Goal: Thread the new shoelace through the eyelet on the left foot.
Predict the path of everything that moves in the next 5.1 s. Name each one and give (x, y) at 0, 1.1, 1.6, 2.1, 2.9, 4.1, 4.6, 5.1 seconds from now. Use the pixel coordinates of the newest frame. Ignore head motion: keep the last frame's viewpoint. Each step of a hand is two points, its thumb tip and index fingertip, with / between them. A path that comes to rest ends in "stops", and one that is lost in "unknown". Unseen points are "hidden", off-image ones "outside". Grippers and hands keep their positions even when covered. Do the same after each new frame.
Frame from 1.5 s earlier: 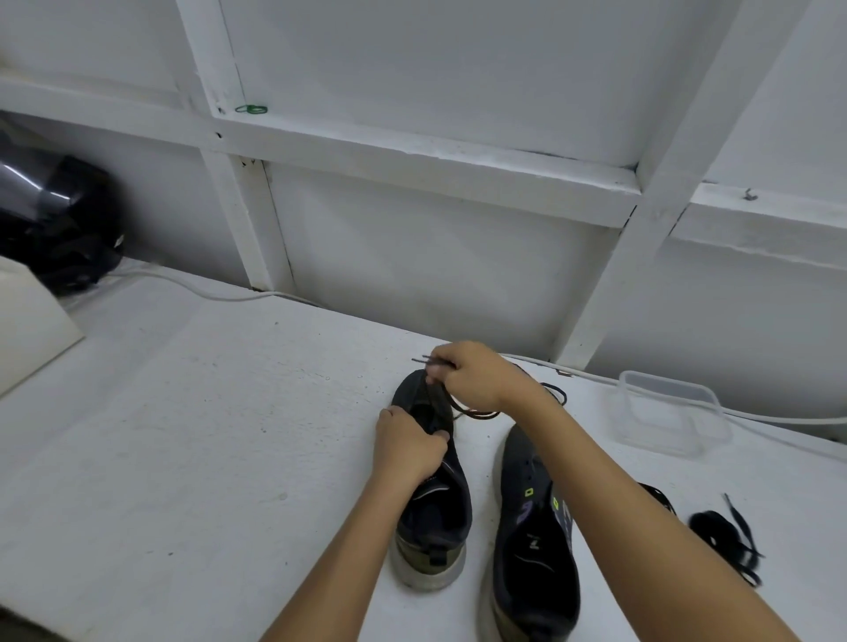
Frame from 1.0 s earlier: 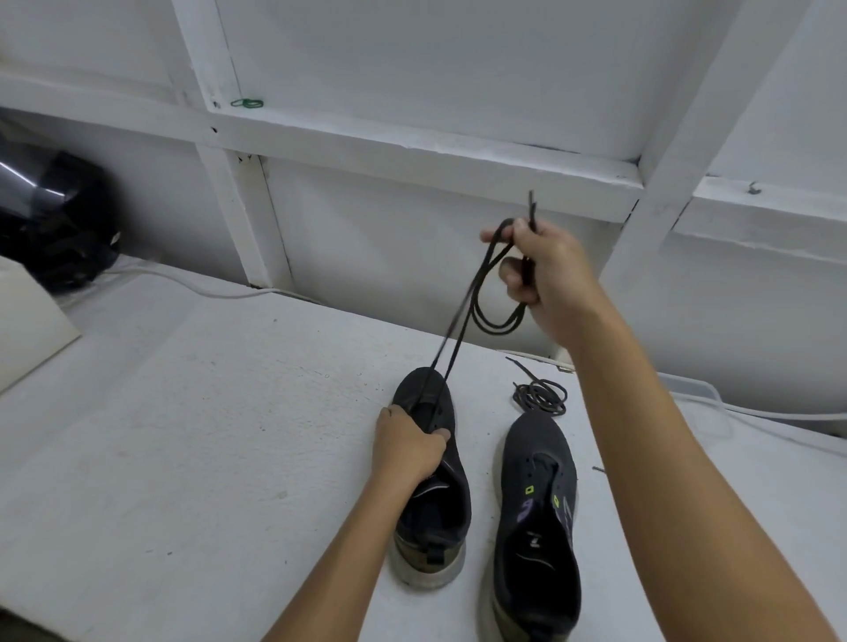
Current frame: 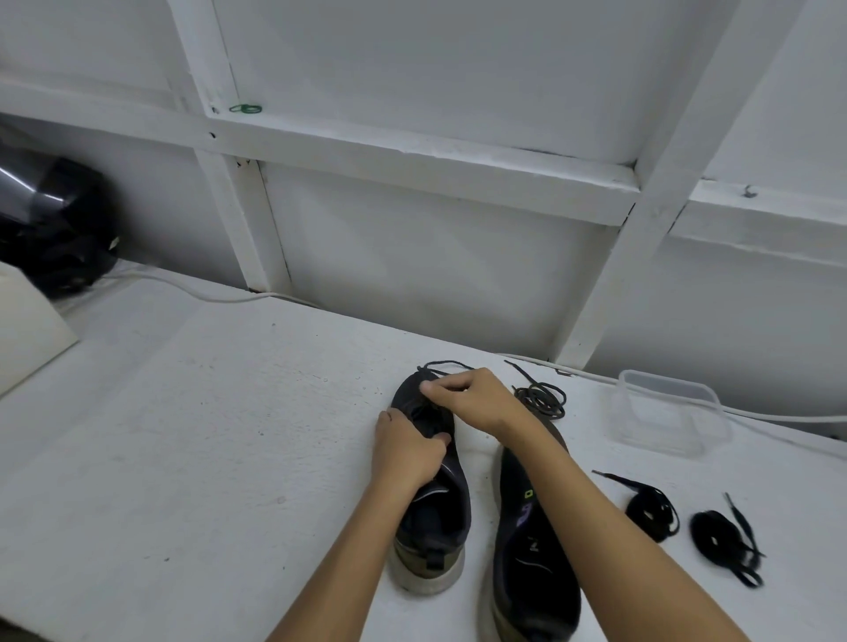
dark round shoelace: (443, 371) (433, 369) (421, 356) (451, 378) (422, 397) (440, 382) (434, 370) (429, 372)
left hand: (445, 430)/(400, 412) (421, 393)/(426, 406) (426, 357)/(443, 345) (379, 340)/(379, 349) (357, 339)/(373, 333) (339, 422)/(355, 428) (376, 419)/(380, 413) (391, 424)/(393, 419)
right hand: (419, 386)/(418, 395) (442, 367)/(441, 379) (408, 391)/(417, 403) (479, 317)/(470, 332) (455, 398)/(477, 383) (472, 333)/(466, 338) (429, 416)/(419, 421) (409, 433)/(402, 425)

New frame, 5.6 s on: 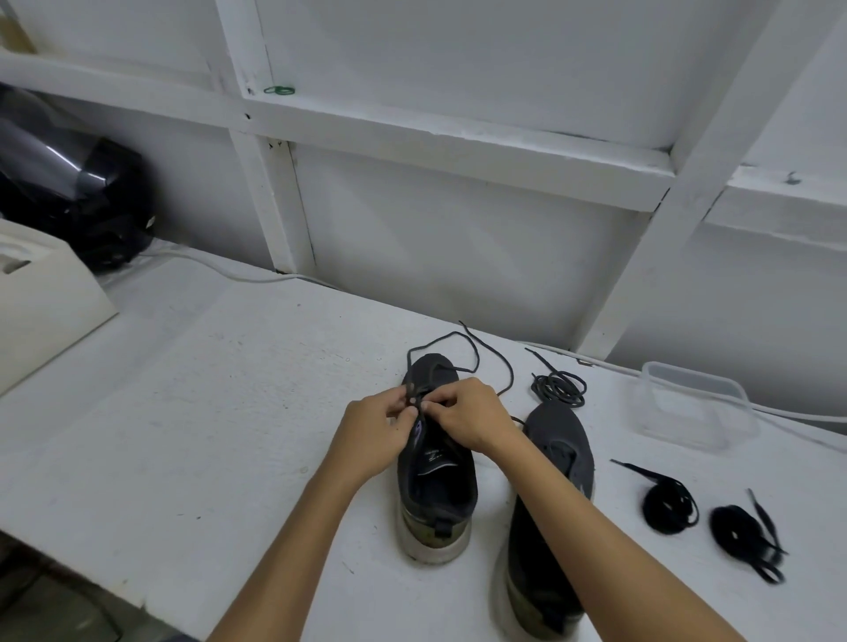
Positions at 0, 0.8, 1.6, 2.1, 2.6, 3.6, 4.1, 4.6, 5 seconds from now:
black sneaker: (437, 457) (429, 455) (429, 453) (430, 451) (428, 452) (418, 431) stops
dark round shoelace: (453, 351) (461, 356) (459, 353) (440, 364) (413, 382) (440, 378) (432, 375) (435, 380) (460, 382)
left hand: (413, 408)/(429, 388) (427, 413)/(425, 379) (413, 355)/(414, 346) (365, 371)/(364, 361) (348, 394)/(341, 414) (435, 432)/(404, 417) (434, 425)/(404, 408) (434, 425)/(404, 415) (434, 426)/(406, 415)
right hand: (425, 402)/(417, 404) (459, 374)/(453, 385) (467, 391)/(463, 390) (467, 386)/(463, 389) (457, 380)/(450, 390) (478, 350)/(471, 345) (460, 341)/(453, 357) (442, 401)/(452, 409) (482, 343)/(493, 356)

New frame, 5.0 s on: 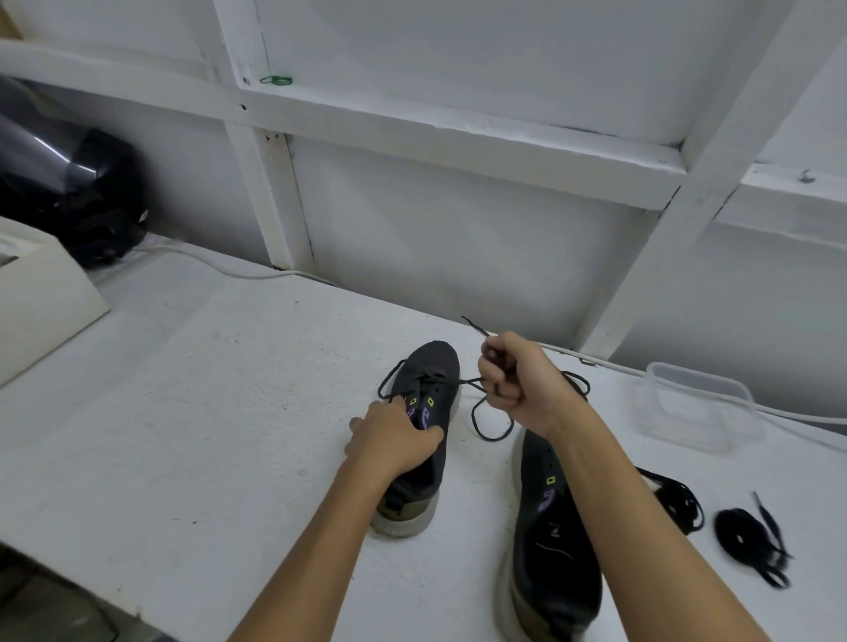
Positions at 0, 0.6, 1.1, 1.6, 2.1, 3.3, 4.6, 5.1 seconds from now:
dark round shoelace: (463, 384) (437, 381) (461, 379) (464, 379) (435, 368) (449, 329) (427, 348) (410, 341)
left hand: (436, 428)/(406, 416) (437, 426)/(402, 409) (436, 428)/(401, 407) (454, 414)/(407, 416) (358, 343)/(365, 353) (443, 350)/(441, 360) (399, 320)/(412, 330) (373, 325)/(375, 333)
right hand: (486, 345)/(498, 359) (439, 376)/(431, 375) (472, 336)/(467, 344) (480, 327)/(478, 332) (464, 342)/(461, 318) (498, 331)/(492, 359) (523, 363)/(515, 387) (566, 346)/(555, 338)

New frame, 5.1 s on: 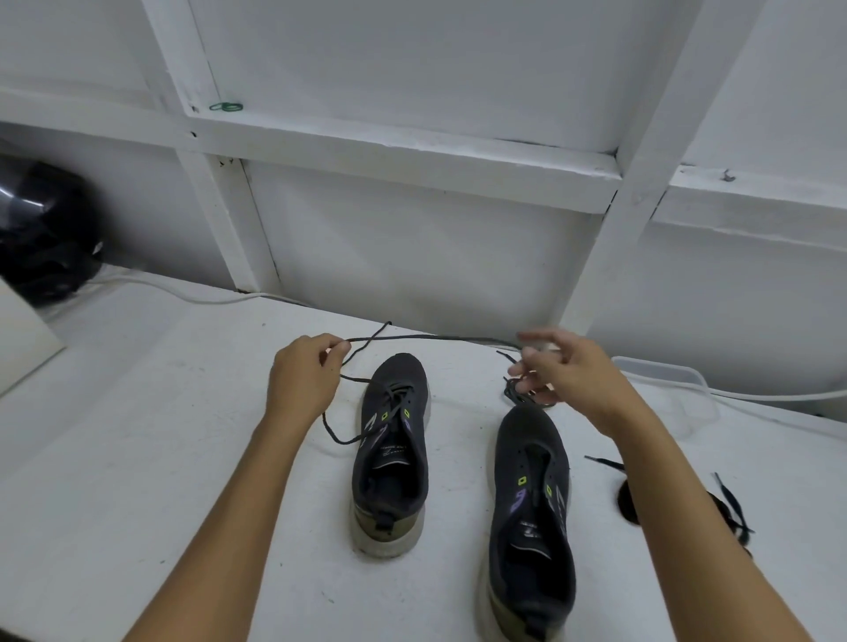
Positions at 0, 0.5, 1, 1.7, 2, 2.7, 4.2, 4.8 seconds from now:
dark round shoelace: (377, 355) (478, 332) (446, 371) (442, 373) (441, 372) (435, 379) (374, 395) (364, 367)
left hand: (338, 342)/(341, 350) (468, 313)/(482, 311) (396, 378)/(402, 379) (399, 405)/(406, 397) (399, 405)/(406, 397) (381, 391)/(385, 399) (343, 349)/(334, 372) (343, 336)/(348, 356)
right hand: (526, 348)/(515, 341) (498, 348)/(498, 343) (453, 362)/(446, 361) (421, 399)/(420, 393) (427, 396)/(426, 390) (404, 407)/(392, 408) (383, 429)/(394, 421) (383, 424)/(394, 421)

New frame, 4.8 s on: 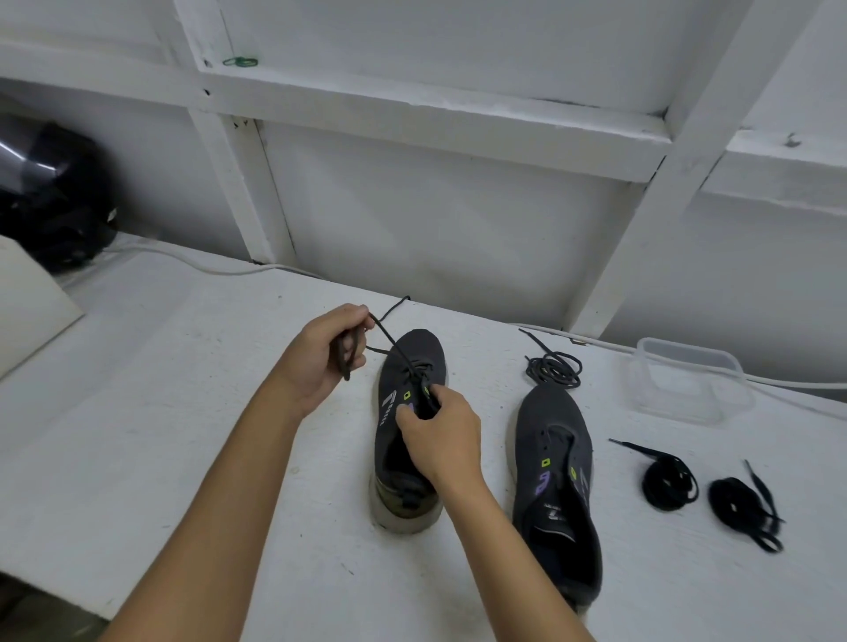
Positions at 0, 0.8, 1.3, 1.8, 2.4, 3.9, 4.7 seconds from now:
dark round shoelace: (386, 342) (434, 315) (430, 309) (418, 316) (441, 337) (447, 380) (422, 366)
left hand: (365, 309)/(371, 330) (410, 349)/(400, 370) (401, 304)/(407, 314) (399, 295)/(411, 314) (345, 281)/(354, 307) (385, 337)/(391, 355) (370, 365)/(387, 368)
right hand: (404, 401)/(415, 398) (471, 303)/(456, 309) (463, 315)/(452, 314) (415, 322)/(412, 348) (578, 241)/(567, 232) (410, 345)/(407, 360) (425, 349)/(425, 357)

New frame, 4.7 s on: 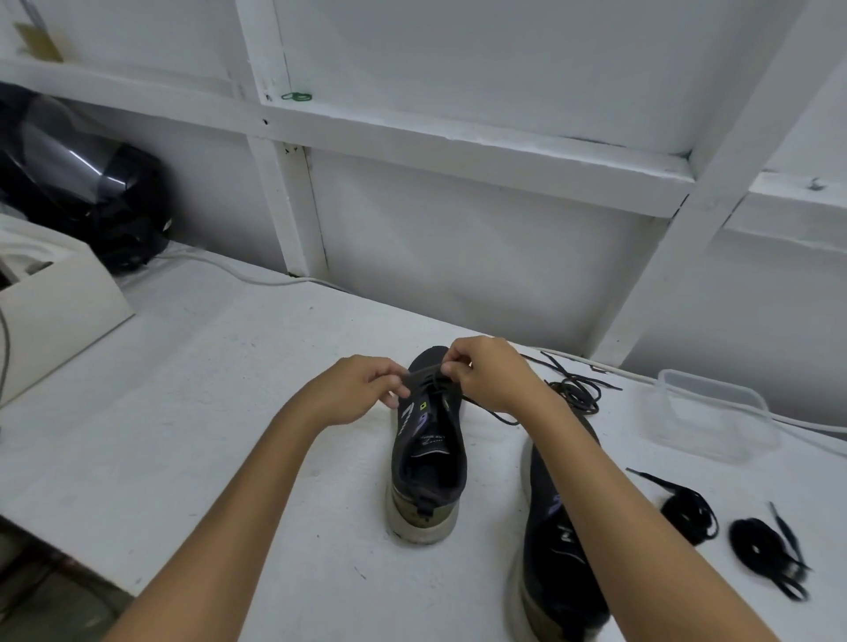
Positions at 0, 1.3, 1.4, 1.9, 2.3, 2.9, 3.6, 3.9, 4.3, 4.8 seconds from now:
dark round shoelace: (443, 381) (472, 374) (472, 373) (473, 371) (472, 369) (454, 380) (474, 375) (471, 402) (483, 409) (481, 381)
left hand: (394, 376)/(410, 380) (415, 400)/(414, 396) (414, 399)/(413, 395) (415, 402)/(416, 397) (418, 404)/(421, 412) (402, 409)/(416, 404) (471, 437)/(413, 401) (451, 432)/(424, 413) stops
right hand: (447, 365)/(446, 372) (446, 400)/(429, 403) (445, 400)/(427, 403) (439, 401)/(421, 400) (444, 404)/(420, 399) (436, 403)/(422, 405) (447, 394)/(447, 401) (487, 349)/(485, 362) (465, 395)/(472, 408) (508, 322)/(511, 337)

